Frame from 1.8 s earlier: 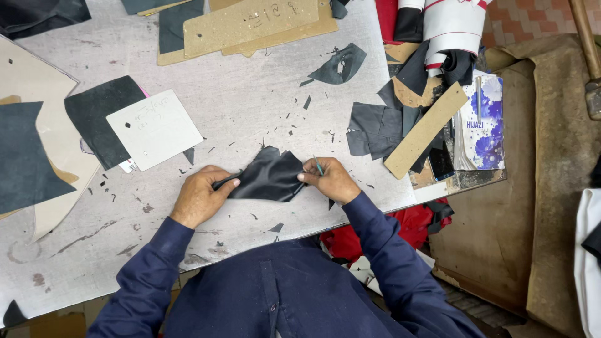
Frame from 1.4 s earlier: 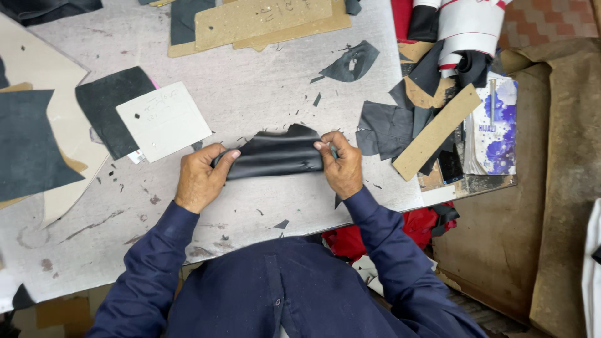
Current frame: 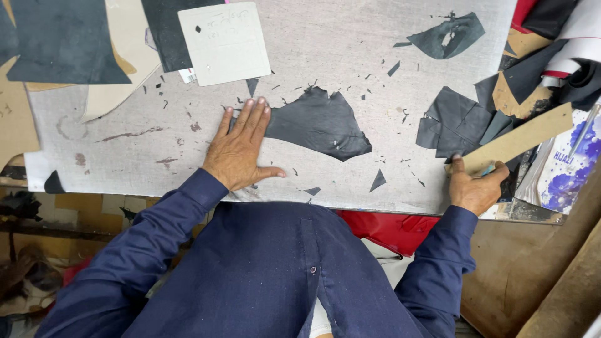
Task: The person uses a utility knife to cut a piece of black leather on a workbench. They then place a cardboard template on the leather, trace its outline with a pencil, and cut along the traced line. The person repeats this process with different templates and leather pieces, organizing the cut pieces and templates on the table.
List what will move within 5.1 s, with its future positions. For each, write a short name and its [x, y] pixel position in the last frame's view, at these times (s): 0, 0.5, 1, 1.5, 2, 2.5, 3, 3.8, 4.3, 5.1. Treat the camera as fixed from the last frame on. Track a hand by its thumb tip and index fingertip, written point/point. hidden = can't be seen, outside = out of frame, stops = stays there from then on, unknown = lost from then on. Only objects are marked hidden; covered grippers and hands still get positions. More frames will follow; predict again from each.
blue utility knife: [486, 171] [438, 175] [381, 180] [380, 138] [390, 139] [416, 113] [261, 89] [421, 113] [334, 146] [364, 126]
rectangular cardboard strip template: [512, 143] [508, 142] [312, 149] [321, 126] [326, 123] [319, 125] [313, 138] [314, 120] [328, 121] [332, 121]
left hand: [287, 174]/[265, 109] [269, 170]/[255, 128] [259, 159]/[255, 130] [267, 150]/[266, 133] [261, 148]/[265, 133] [304, 181]/[299, 144] [309, 194]/[292, 141] [289, 157]/[295, 133] [279, 140]/[287, 122] [273, 129]/[289, 123]
right hand: [458, 159]/[501, 164] [423, 187]/[460, 164] [379, 187]/[357, 157] [385, 147]/[361, 118] [372, 137]/[384, 115] [393, 116]/[404, 98] [265, 139]/[253, 137] [376, 108]/[362, 101] [338, 145]/[327, 138] [396, 142]/[383, 133]

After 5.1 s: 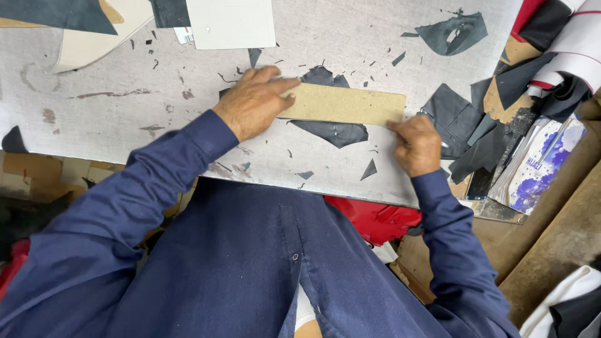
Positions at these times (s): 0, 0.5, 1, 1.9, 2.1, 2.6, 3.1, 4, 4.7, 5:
black leather piece: [320, 78] [320, 78] [320, 78] [360, 121] [473, 123] [486, 136] stops
blue utility knife: [368, 114] [387, 103] [373, 130] [421, 143] [535, 171] [356, 132] [377, 72] [395, 189] outside [393, 97]
rectangular cardboard strip template: [338, 104] [333, 105] [308, 168] stops
leather scrap with a hole: [453, 34] [453, 34] [453, 34] [453, 34] [453, 34] [453, 34] [453, 34] [389, 215] hidden hidden
small squarish leather offcut: hidden hidden [240, 100] [240, 100] [243, 99] [251, 99] [273, 99] hidden hidden hidden
long pointed leather offcut: hidden hidden [350, 139] [350, 139] [350, 139] [343, 143] [359, 77] [397, 207] hidden hidden
jagged triangular leather offcut: hidden hidden [322, 79] [322, 79] [322, 79] [322, 79] [364, 72] [363, 183] stops
crumpled ragged leather scrap: outside outside outside outside outside outside outside outside outside [329, 98]
left hand: [274, 106]/[291, 102] [296, 139]/[304, 105] [312, 142]/[322, 128] [335, 127]/[329, 114] [282, 106]/[276, 94] [244, 103]/[246, 88] [266, 98]/[269, 90] [341, 83]/[349, 71] [349, 85]/[350, 48] [336, 104]/[342, 87]
right hand: [395, 133]/[384, 122] [391, 111]/[396, 95] [369, 138]/[378, 123] [406, 124]/[410, 120] [507, 142]/[520, 144] [341, 134]/[345, 123] [377, 76]/[377, 49] [393, 187]/[387, 175] outside [364, 95]/[359, 93]

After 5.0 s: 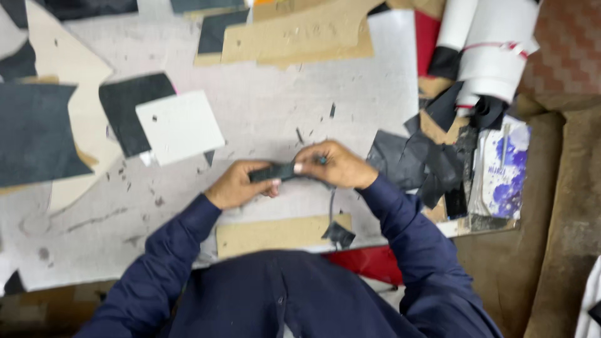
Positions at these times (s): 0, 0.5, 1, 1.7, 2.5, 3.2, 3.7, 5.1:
blue utility knife: [322, 161] [334, 168] [277, 169] [322, 183] [273, 192] [351, 208] hidden hidden
rectangular cardboard strip template: [284, 234] [284, 234] [284, 234] [284, 234] [284, 234] [278, 235] [286, 231] [420, 176]
crumpled ragged leather scrap: [280, 172] [241, 169] [232, 164] [275, 192] [261, 192] [329, 206] hidden hidden
left hand: [278, 179]/[281, 163] [212, 192]/[196, 177] [202, 172]/[190, 168] [208, 198]/[200, 192] [218, 213]/[221, 200] [236, 269]/[241, 223] [247, 241]/[244, 227] [258, 172]/[248, 152]
right hand: [297, 167]/[295, 165] [316, 169]/[323, 164] [262, 177]/[274, 175] [302, 187]/[306, 181] [265, 194]/[258, 182] [345, 210]/[343, 204] [322, 272]/[329, 264] [337, 201]/[343, 216]

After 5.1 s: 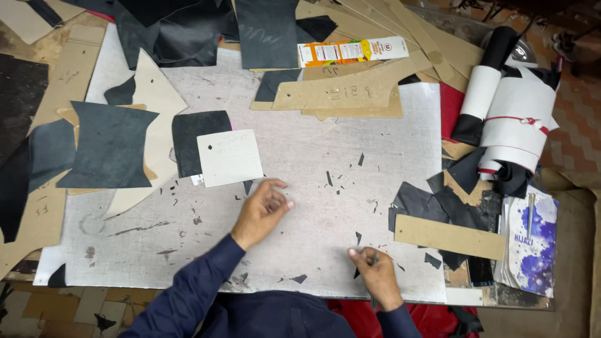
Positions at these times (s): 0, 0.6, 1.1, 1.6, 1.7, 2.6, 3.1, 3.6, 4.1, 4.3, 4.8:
large grey leather panel on cardboard: [268, 33] [266, 19] [270, 22] [274, 21] [278, 16] [225, 70] [221, 67] [217, 67] [215, 66] [214, 66] [211, 61]
bunch of long curved cardboard templates: [343, 94] [343, 94] [343, 94] [343, 94] [343, 94] [337, 93] [352, 102] [373, 119] [363, 113] [374, 109] [324, 115]
left hand: [292, 202]/[285, 184] [263, 27]/[240, 41] [281, 48]/[242, 39] [271, 11]/[257, 4] [269, 1]/outside [217, 96]/[215, 78] [215, 96]/[213, 77] stops
right hand: [360, 242]/[363, 259] [331, 153]/[348, 161] [332, 152]/[348, 160] [332, 153]/[349, 162] [333, 154]/[349, 162] [344, 110]/[351, 58] [360, 121]/[383, 81] [382, 124]/[382, 90] [374, 110]/[367, 82] [386, 111]/[388, 85] [350, 95]/[354, 75]

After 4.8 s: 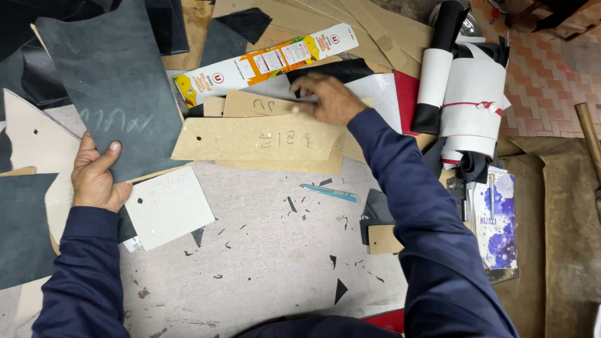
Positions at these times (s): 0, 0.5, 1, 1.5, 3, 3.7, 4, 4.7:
large grey leather panel on cardboard: [113, 92] [108, 89] [109, 93] [116, 95] [128, 97] [126, 95] [124, 92] [179, 103]
bunch of long curved cardboard templates: [272, 139] [271, 138] [271, 138] [271, 138] [305, 112] [313, 106] [315, 105] [326, 71]
black leather strip: [331, 72] [323, 78] [327, 77] [410, 175] hidden hidden hidden hidden
printed juice carton strip: [268, 62] [260, 63] [261, 63] [242, 84] stops
left hand: [119, 144]/[110, 117] [115, 143]/[100, 115] [115, 140]/[102, 114] [115, 144]/[102, 117] [111, 143]/[98, 114] [108, 143]/[99, 115] [108, 142]/[97, 115] [170, 150]/[147, 117]
right hand: [297, 114]/[298, 89] [308, 76]/[300, 59] [309, 65]/[312, 60] [418, 173]/[426, 169] [335, 127]/[318, 116] [316, 150]/[320, 126] [325, 132]/[327, 125] [371, 123]/[358, 84]

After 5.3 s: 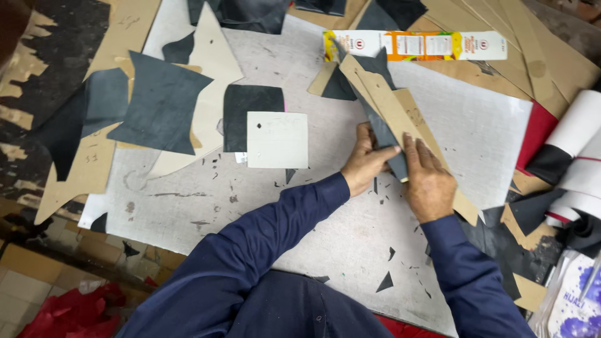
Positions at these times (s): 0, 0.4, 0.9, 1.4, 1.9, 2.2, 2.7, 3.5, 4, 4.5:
large grey leather panel on cardboard: [377, 120] [454, 87] [426, 98] stops
bunch of long curved cardboard templates: [402, 127] [480, 81] [469, 115] stops
white card with dark leather piece: [268, 131] [265, 129] [270, 133] [270, 133] [270, 133] [271, 132] [273, 145] [365, 73] stops
left hand: [393, 149]/[381, 127] [292, 139]/[286, 122] [269, 147]/[260, 91] [275, 145]/[257, 88] [276, 147]/[251, 87] [276, 148]/[244, 87] [270, 143]/[271, 119] [313, 168]/[312, 150] [299, 176]/[309, 170] [303, 206]/[315, 205]
right hand: [418, 166]/[410, 132] [463, 139]/[478, 99] [343, 198]/[371, 175] [350, 196]/[378, 177] [351, 197]/[379, 178] [350, 197]/[377, 179] [351, 197]/[377, 178] [375, 195]/[391, 188] [416, 187]/[412, 180] [372, 201]/[365, 198]

